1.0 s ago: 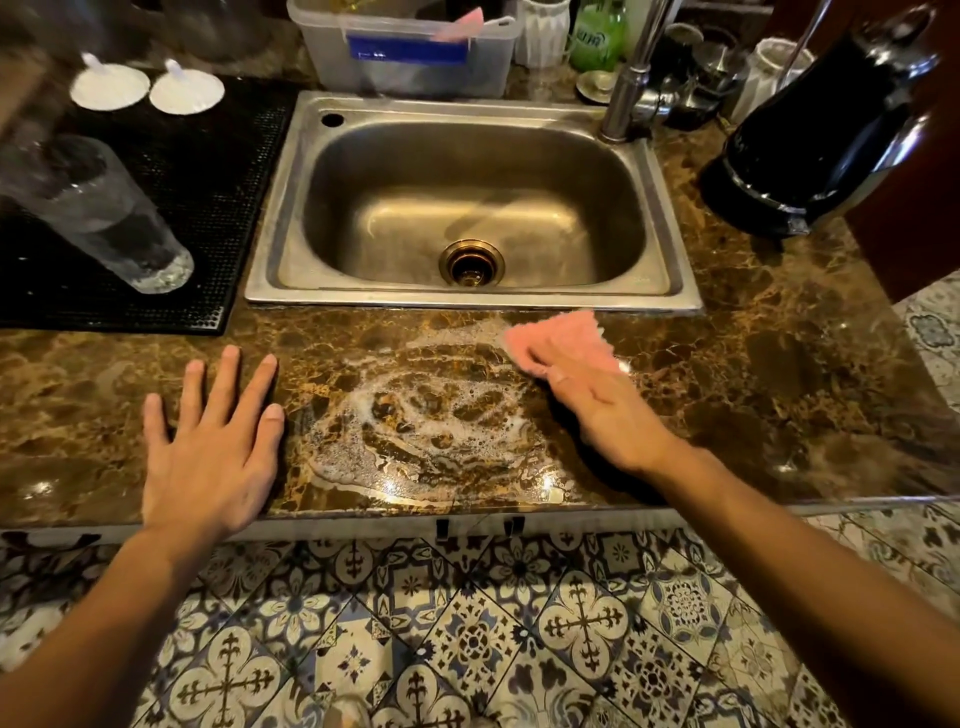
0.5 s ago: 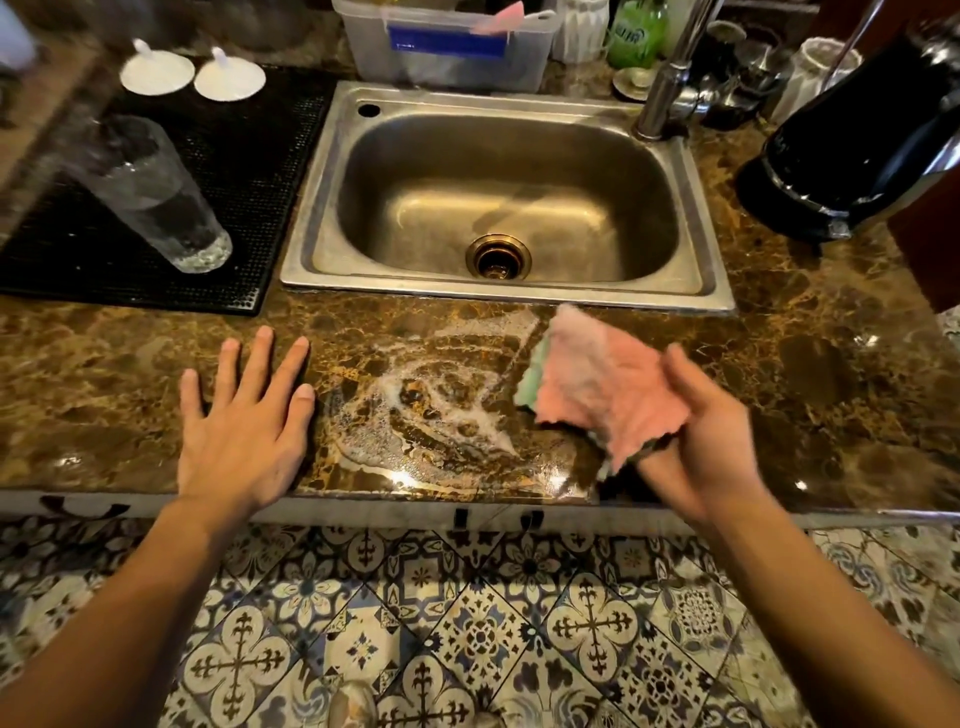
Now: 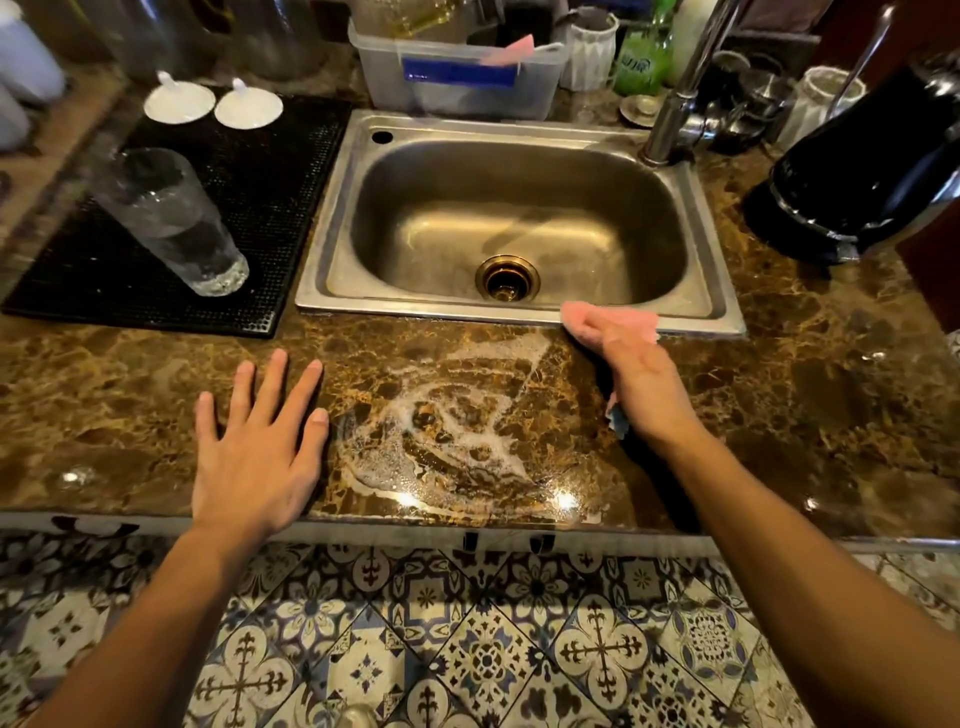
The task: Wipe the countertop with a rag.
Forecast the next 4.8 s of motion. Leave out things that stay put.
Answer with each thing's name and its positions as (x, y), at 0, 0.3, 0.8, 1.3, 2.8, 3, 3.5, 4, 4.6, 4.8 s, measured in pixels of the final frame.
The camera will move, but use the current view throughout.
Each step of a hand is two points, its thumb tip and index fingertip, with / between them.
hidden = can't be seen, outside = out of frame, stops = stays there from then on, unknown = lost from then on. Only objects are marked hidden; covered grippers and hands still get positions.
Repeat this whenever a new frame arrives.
pink and green rag: (612, 330) (538, 322) (432, 344) (527, 374) (378, 457) (487, 415) (561, 331) (485, 464) (448, 520) (377, 536)
left hand: (317, 412)/(309, 361) (317, 412)/(309, 360) (312, 411)/(307, 361) (310, 408)/(305, 357) (276, 421)/(277, 374) (279, 417)/(279, 374) (302, 411)/(288, 356) (306, 410)/(293, 361) (391, 434)/(464, 461) (366, 435)/(454, 477)
right hand: (592, 321)/(576, 313) (533, 325)/(513, 306) (427, 348)/(400, 352) (564, 330)/(509, 337) (382, 438)/(363, 470) (479, 358)/(448, 397) (537, 341)/(527, 356) (508, 423)/(458, 425) (512, 399)/(452, 422) (460, 351)/(441, 388)

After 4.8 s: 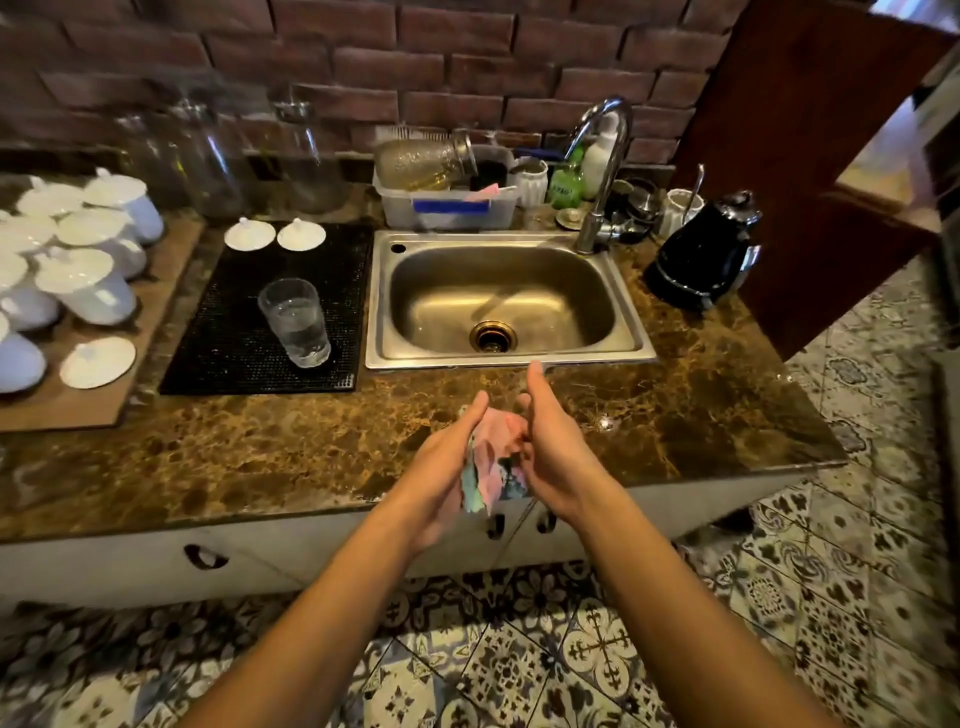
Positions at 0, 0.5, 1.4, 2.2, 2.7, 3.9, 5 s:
pink and green rag: (494, 456) (495, 449) (565, 373) (600, 409) (613, 450) (323, 534) (792, 387)
left hand: (494, 403)/(524, 426) (498, 445)/(505, 424) (376, 443)/(355, 412) (387, 443)/(369, 412) (381, 446)/(372, 416) (237, 496)/(251, 493) (758, 372)/(746, 352)
right hand: (526, 367)/(504, 392) (513, 426)/(488, 446) (543, 374)/(552, 361) (620, 399)/(597, 392) (598, 453)/(593, 438) (345, 505)/(315, 504) (869, 385)/(830, 364)

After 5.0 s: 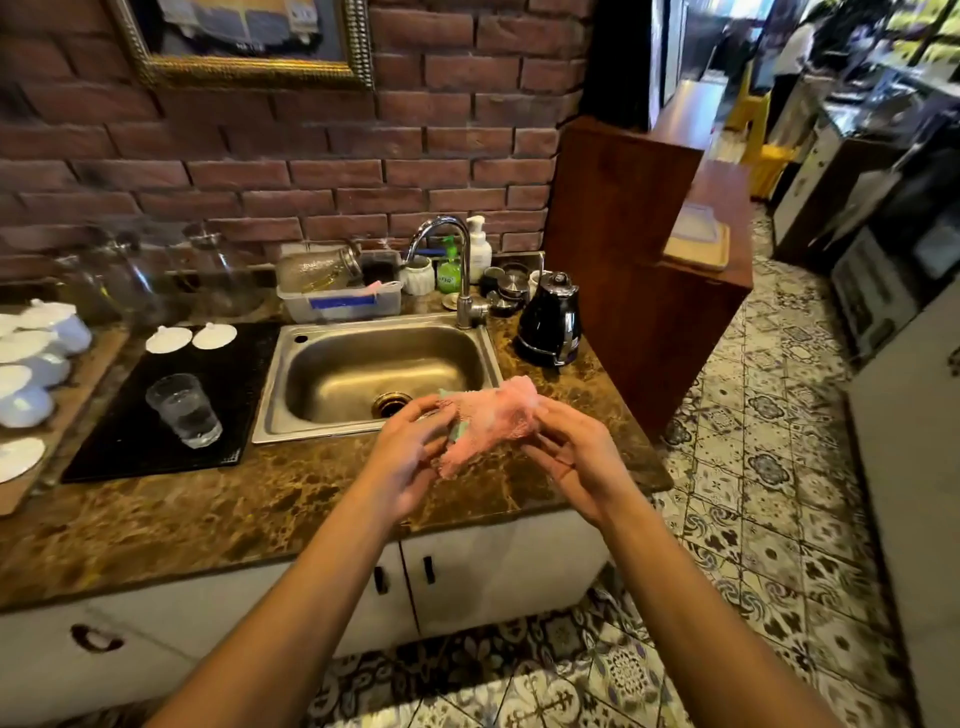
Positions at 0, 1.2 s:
pink and green rag: (489, 420) (539, 447)
left hand: (455, 412)/(458, 398) (519, 436)/(526, 436)
right hand: (537, 413)/(522, 401) (565, 453)/(561, 445)

